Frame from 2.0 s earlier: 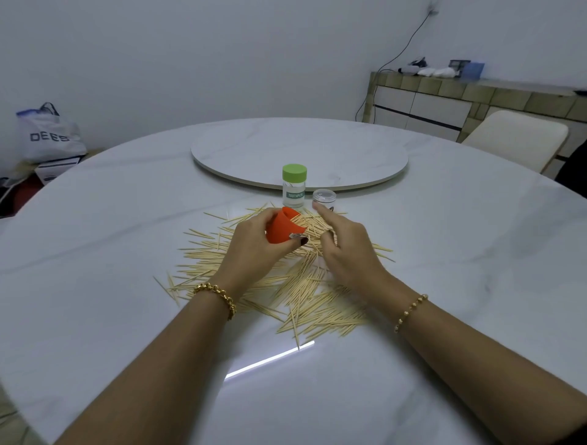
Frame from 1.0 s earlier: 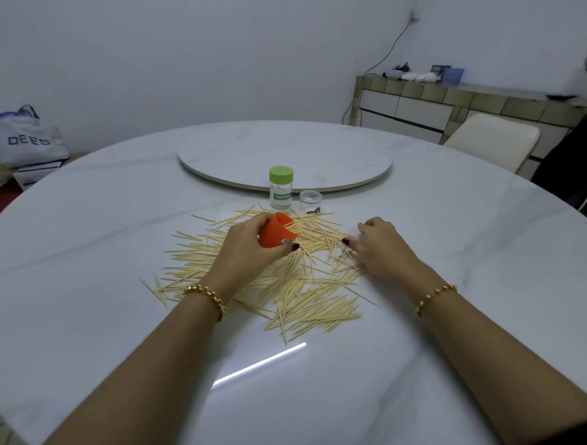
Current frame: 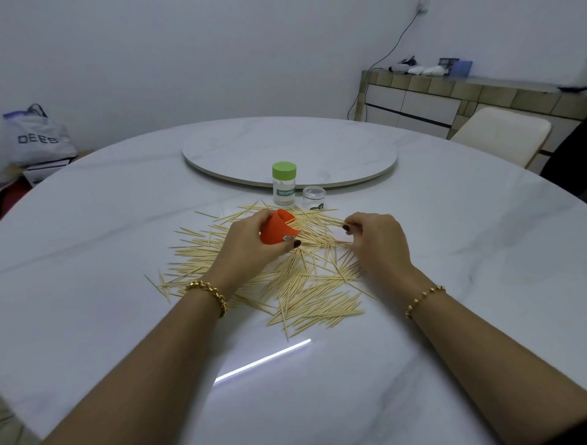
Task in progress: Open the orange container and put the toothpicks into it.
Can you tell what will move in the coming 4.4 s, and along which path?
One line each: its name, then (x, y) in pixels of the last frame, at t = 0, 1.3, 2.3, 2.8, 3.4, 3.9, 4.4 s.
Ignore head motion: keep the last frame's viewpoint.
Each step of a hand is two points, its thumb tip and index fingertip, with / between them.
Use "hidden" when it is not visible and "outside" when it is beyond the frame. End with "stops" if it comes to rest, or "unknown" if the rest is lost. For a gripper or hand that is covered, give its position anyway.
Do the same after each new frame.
orange container: (278, 228) (288, 232) (289, 232) (273, 222) (267, 221) (270, 225) (281, 229)
small bunch of toothpicks: (332, 222) (316, 211) hidden hidden hidden hidden hidden
small bunch of toothpicks: hidden hidden hidden hidden (304, 229) (310, 201) (317, 176)
left hand: (298, 238)/(282, 211) (307, 243)/(292, 211) (310, 243)/(297, 213) (294, 233)/(278, 206) (289, 231)/(270, 204) (291, 235)/(274, 206) (301, 240)/(286, 213)
right hand: (353, 223)/(344, 223) (343, 208)/(325, 204) (324, 211)/(311, 200) (333, 233)/(332, 237) (318, 226)/(316, 233) (320, 206)/(313, 212) (316, 179)/(305, 183)

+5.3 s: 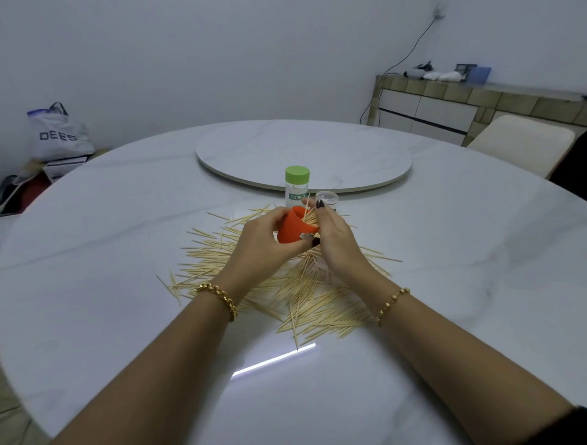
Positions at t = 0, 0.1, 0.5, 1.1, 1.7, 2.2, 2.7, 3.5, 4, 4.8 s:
orange container: (295, 226) (295, 225) (287, 220) (283, 221) (288, 222) (295, 224) (271, 243) (289, 235) (290, 234) (304, 229)
left hand: (315, 238)/(304, 210) (315, 237)/(304, 210) (309, 230)/(297, 209) (304, 230)/(293, 208) (301, 241)/(290, 206) (270, 229)/(269, 207) (200, 255)/(193, 230) (269, 242)/(242, 219) (226, 218)/(212, 218) (266, 213)/(267, 220)
right hand: (319, 202)/(298, 201) (326, 198)/(308, 188) (310, 207)/(286, 195) (302, 216)/(289, 194) (285, 228)/(291, 211) (287, 227)/(298, 209) (264, 249)/(273, 227) (279, 241)/(291, 219) (281, 241)/(293, 217) (295, 234)/(307, 211)

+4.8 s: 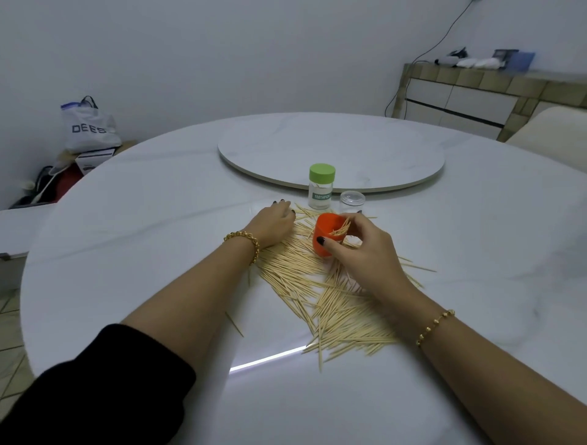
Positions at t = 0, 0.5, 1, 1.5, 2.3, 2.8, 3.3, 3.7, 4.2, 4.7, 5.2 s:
orange container: (329, 234) (329, 239) (340, 258) (355, 250) (357, 243) (338, 239) (322, 232) (308, 229) (264, 233) (182, 239) (170, 239)
pile of loose toothpicks: (314, 275) (319, 279) (315, 291) (337, 286) (345, 298) (345, 298) (352, 293) (344, 253) (322, 251) (343, 253) (343, 253)
left hand: (288, 214)/(289, 220) (291, 216)/(294, 207) (275, 278)/(258, 251) (323, 250)/(294, 226) (360, 275)/(352, 228) (347, 259)/(334, 222) (334, 252)/(320, 214) (322, 247)/(305, 215) (279, 250)/(262, 218) (197, 254)/(178, 222) (187, 253)/(167, 222)
right hand: (320, 238)/(333, 214) (320, 243)/(334, 220) (331, 263)/(343, 239) (346, 254)/(359, 229) (349, 248)/(360, 222) (356, 257)/(371, 222) (327, 351)/(364, 264) (323, 280)/(364, 235) (297, 290)/(328, 241) (244, 262)/(254, 230) (216, 259)/(221, 241)

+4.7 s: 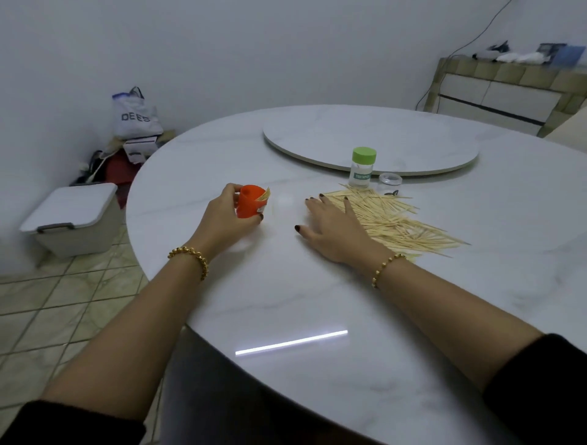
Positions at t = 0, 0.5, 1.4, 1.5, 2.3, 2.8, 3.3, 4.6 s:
orange container: (251, 201) (242, 200) (340, 195) (347, 194) (348, 200) (349, 199) (360, 204) (364, 202)
pile of loose toothpicks: (385, 222) (385, 222) (381, 220) (387, 219) (411, 217) stops
small bunch of toothpicks: hidden hidden hidden hidden (382, 224) (394, 202) (386, 199) (380, 194)
left hand: (264, 213)/(248, 188) (256, 212)/(238, 187) (351, 209)/(338, 181) (359, 209)/(346, 180) (359, 211)/(346, 185) (361, 210)/(348, 183) (369, 218)/(360, 187) (376, 215)/(367, 187)
right hand: (300, 224)/(306, 199) (275, 221)/(277, 208) (378, 218)/(377, 202) (388, 216)/(384, 202) (390, 219)/(389, 221) (414, 201)/(408, 205) (412, 204)/(398, 195) (406, 205)/(396, 178)

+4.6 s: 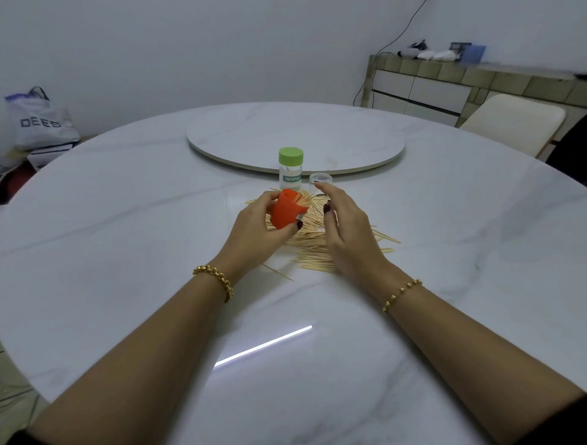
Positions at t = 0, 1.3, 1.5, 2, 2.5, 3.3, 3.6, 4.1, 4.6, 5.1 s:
orange container: (287, 209) (291, 210) (286, 212) (285, 214) (289, 217) (288, 216) (289, 215) (287, 216) (288, 218) (292, 221)
small bunch of toothpicks: hidden hidden hidden hidden hidden hidden hidden (335, 230) (338, 223) (343, 208)
left hand: (300, 222)/(290, 193) (305, 225)/(294, 193) (303, 225)/(287, 195) (301, 228)/(293, 196) (303, 232)/(296, 199) (303, 231)/(296, 197) (303, 231)/(296, 197) (302, 230)/(296, 196) (303, 233)/(297, 200) (307, 236)/(300, 202)
right hand: (330, 210)/(317, 181) (326, 203)/(321, 178) (300, 219)/(297, 184) (325, 214)/(329, 191) (357, 224)/(356, 226) (359, 229)/(355, 225) (364, 259)/(360, 230) (347, 229)/(344, 226) (357, 220)/(353, 225) (365, 210)/(355, 214)

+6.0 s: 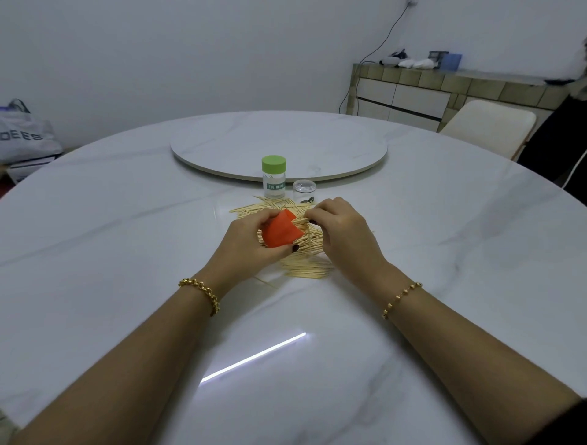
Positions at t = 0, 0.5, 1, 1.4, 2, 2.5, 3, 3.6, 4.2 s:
small bunch of toothpicks: hidden hidden hidden hidden hidden hidden (314, 240) (316, 234) (315, 212)
right hand: (327, 229)/(308, 217) (322, 217)/(303, 205) (319, 210)/(305, 201) (297, 227)/(287, 196) (352, 219)/(357, 207) (321, 255)/(329, 244) (324, 240)/(324, 237) (333, 229)/(330, 234) (340, 216)/(331, 212)

